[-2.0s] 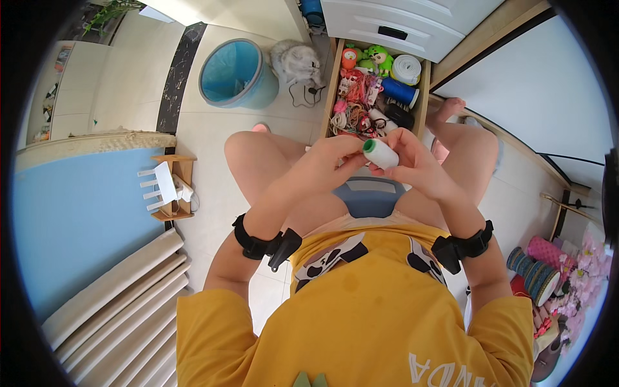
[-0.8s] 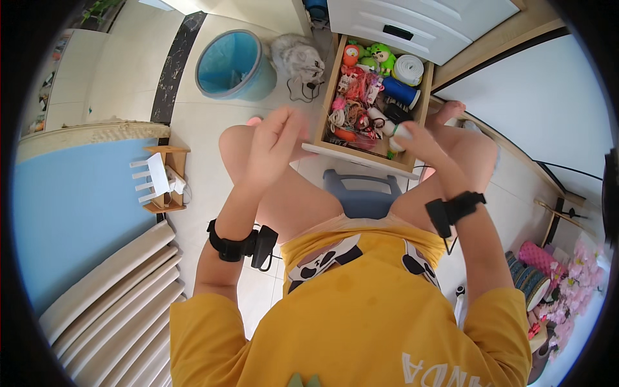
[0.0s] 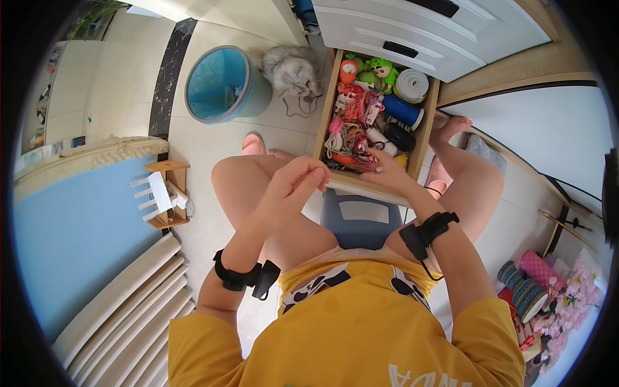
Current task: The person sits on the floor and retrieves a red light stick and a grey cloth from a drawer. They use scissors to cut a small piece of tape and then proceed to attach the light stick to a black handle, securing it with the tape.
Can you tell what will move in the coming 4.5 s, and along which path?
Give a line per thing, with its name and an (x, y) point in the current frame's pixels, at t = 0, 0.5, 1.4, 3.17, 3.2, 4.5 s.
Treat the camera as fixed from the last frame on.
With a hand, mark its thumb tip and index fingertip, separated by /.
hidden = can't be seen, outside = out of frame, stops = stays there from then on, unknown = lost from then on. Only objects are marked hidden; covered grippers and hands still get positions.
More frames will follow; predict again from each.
left hand: (321, 174)/(328, 174) (195, 131)/(200, 125) (226, 146)/(222, 117) (201, 170)/(210, 175) (185, 175)/(197, 180) (240, 128)/(246, 131)
right hand: (363, 174)/(366, 152) (342, 174)/(342, 171) (332, 174)/(324, 185) unknown

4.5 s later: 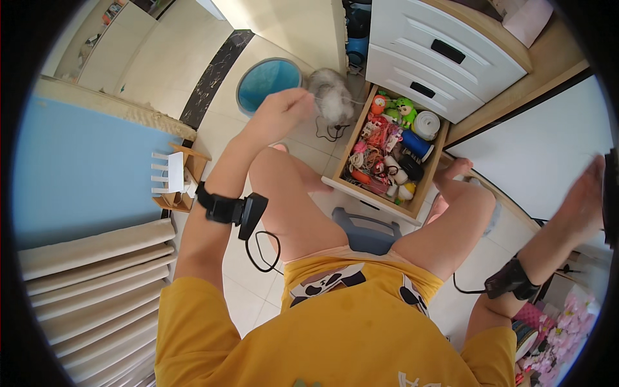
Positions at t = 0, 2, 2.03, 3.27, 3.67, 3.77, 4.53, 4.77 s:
loose white thread: hidden (439, 90) (382, 152) hidden (596, 219) (553, 187) (401, 213) (372, 217)

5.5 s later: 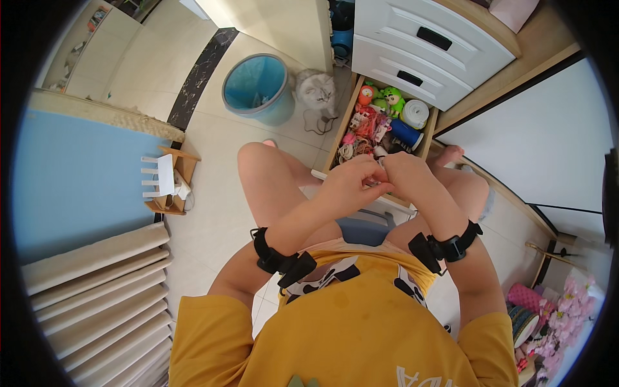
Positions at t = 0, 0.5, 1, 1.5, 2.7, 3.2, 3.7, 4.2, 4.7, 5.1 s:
loose white thread: (372, 182) (366, 162) (366, 153) (325, 64) (254, 76) hidden hidden hidden hidden hidden
drawer of colourful craft supplies: (381, 135) (381, 135) (381, 135) (381, 135) (381, 135) (381, 135) (382, 137) (378, 136) (370, 115) (370, 115)
left hand: (389, 188)/(384, 180) (346, 160)/(345, 155) (335, 147)/(341, 130) (291, 49)/(295, 48) (223, 58)/(217, 47) (275, 101)/(274, 99) (270, 156)/(275, 151) (267, 165)/(274, 159) (269, 145)/(274, 138) (267, 130)/(270, 125)
right hand: (391, 181)/(392, 176) (386, 170)/(387, 165) (383, 158)/(384, 150) (406, 127)/(399, 97) (459, 202)/(483, 187) (463, 205)/(479, 190) (370, 202)/(370, 204) (362, 197)/(368, 205) (359, 148)/(358, 146) (343, 145)/(344, 139)

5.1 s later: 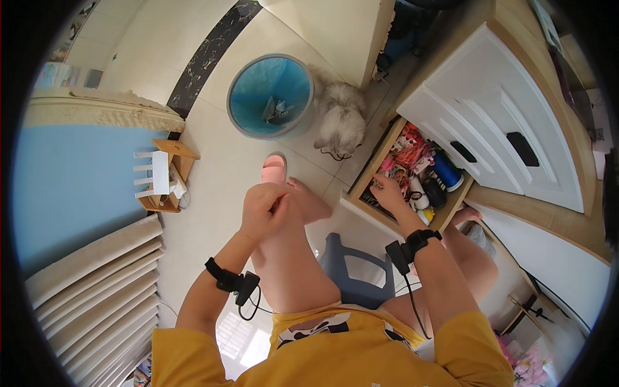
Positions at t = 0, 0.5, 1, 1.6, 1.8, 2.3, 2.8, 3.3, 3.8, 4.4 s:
drawer of colourful craft supplies: (414, 180) (414, 180) (414, 180) (414, 180) (414, 180) (393, 164) (398, 134) (398, 134) hidden hidden
drawer of tools and black cables: (459, 151) (459, 151) (459, 151) (459, 151) (459, 151) (459, 151) (442, 130) (449, 139) (443, 196) (426, 215)
left hand: (285, 197)/(289, 193) (277, 199)/(279, 197) (269, 194)/(269, 192) (260, 194)/(259, 193) (253, 194)/(251, 194) (248, 192)/(248, 192) (245, 191)/(244, 189) (247, 189)/(246, 190) (329, 234)/(334, 217) (354, 279)/(361, 268)
right hand: (371, 187)/(374, 175) (370, 187)/(371, 179) (367, 178)/(373, 165) (438, 151)/(436, 148) (401, 167)/(394, 176) (363, 195)/(359, 199) (443, 130)/(437, 133) (448, 145)/(438, 147) (388, 244)/(378, 235) (426, 280)/(415, 277)

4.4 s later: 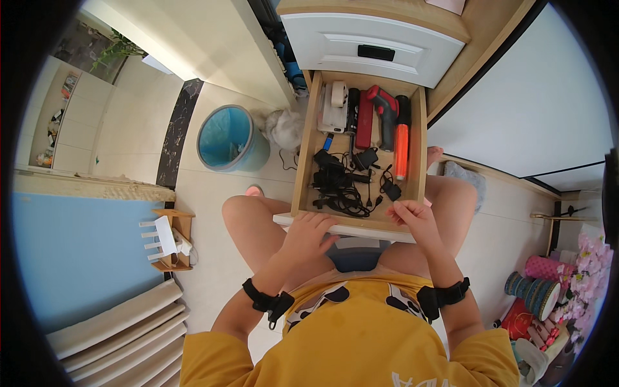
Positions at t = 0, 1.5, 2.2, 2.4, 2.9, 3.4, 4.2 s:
drawer of tools and black cables: (361, 153) (379, 160) stops
black scissors with red pivot: hidden (479, 223) (466, 231) (466, 232) (494, 229) (439, 200) (351, 275)
left hand: (335, 236)/(336, 222) (450, 309)/(470, 296) (372, 266)/(392, 242) (373, 265)/(394, 239) (388, 253)/(402, 228) (390, 204)/(421, 190) (326, 274)/(338, 256)
right hand: (397, 205)/(389, 210) (476, 240)/(474, 241) (455, 224)/(449, 234) (454, 222)/(449, 228) (479, 231)/(476, 233) (451, 249)/(451, 250) (381, 275)/(383, 279)

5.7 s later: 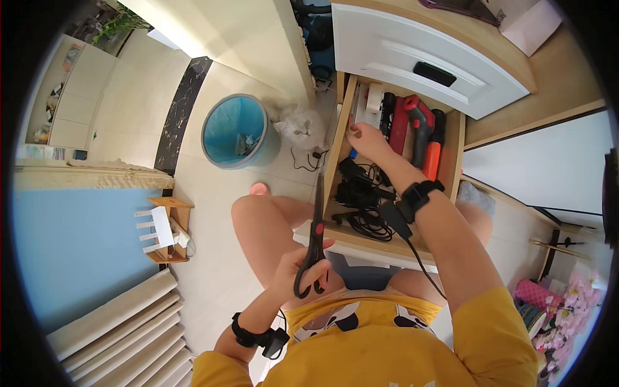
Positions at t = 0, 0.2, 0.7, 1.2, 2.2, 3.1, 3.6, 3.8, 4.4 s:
black scissors with red pivot: (316, 242) (313, 246) (331, 249) (284, 198) (351, 243) (356, 253) (350, 254) (349, 253) (344, 249)
white packet with red-tipped item: (360, 108) (358, 106) (371, 113) (339, 212) (422, 230) (408, 253) (401, 250) (401, 251) (395, 252)
left hand: (327, 265)/(331, 249) (325, 270)/(331, 246) (340, 276)/(345, 244) (308, 210)/(317, 201) (333, 272)/(337, 241) (334, 278)/(343, 255) (332, 276)/(336, 242) (335, 278)/(340, 248) (328, 275)/(328, 237)
right hand: (349, 136)/(354, 129) (351, 130)/(358, 124) (381, 117)/(379, 118) (394, 216)/(398, 216) (426, 228)/(415, 224) (417, 252)/(403, 244) (411, 252)/(399, 242) (409, 248)/(398, 244) (403, 249)/(392, 240)

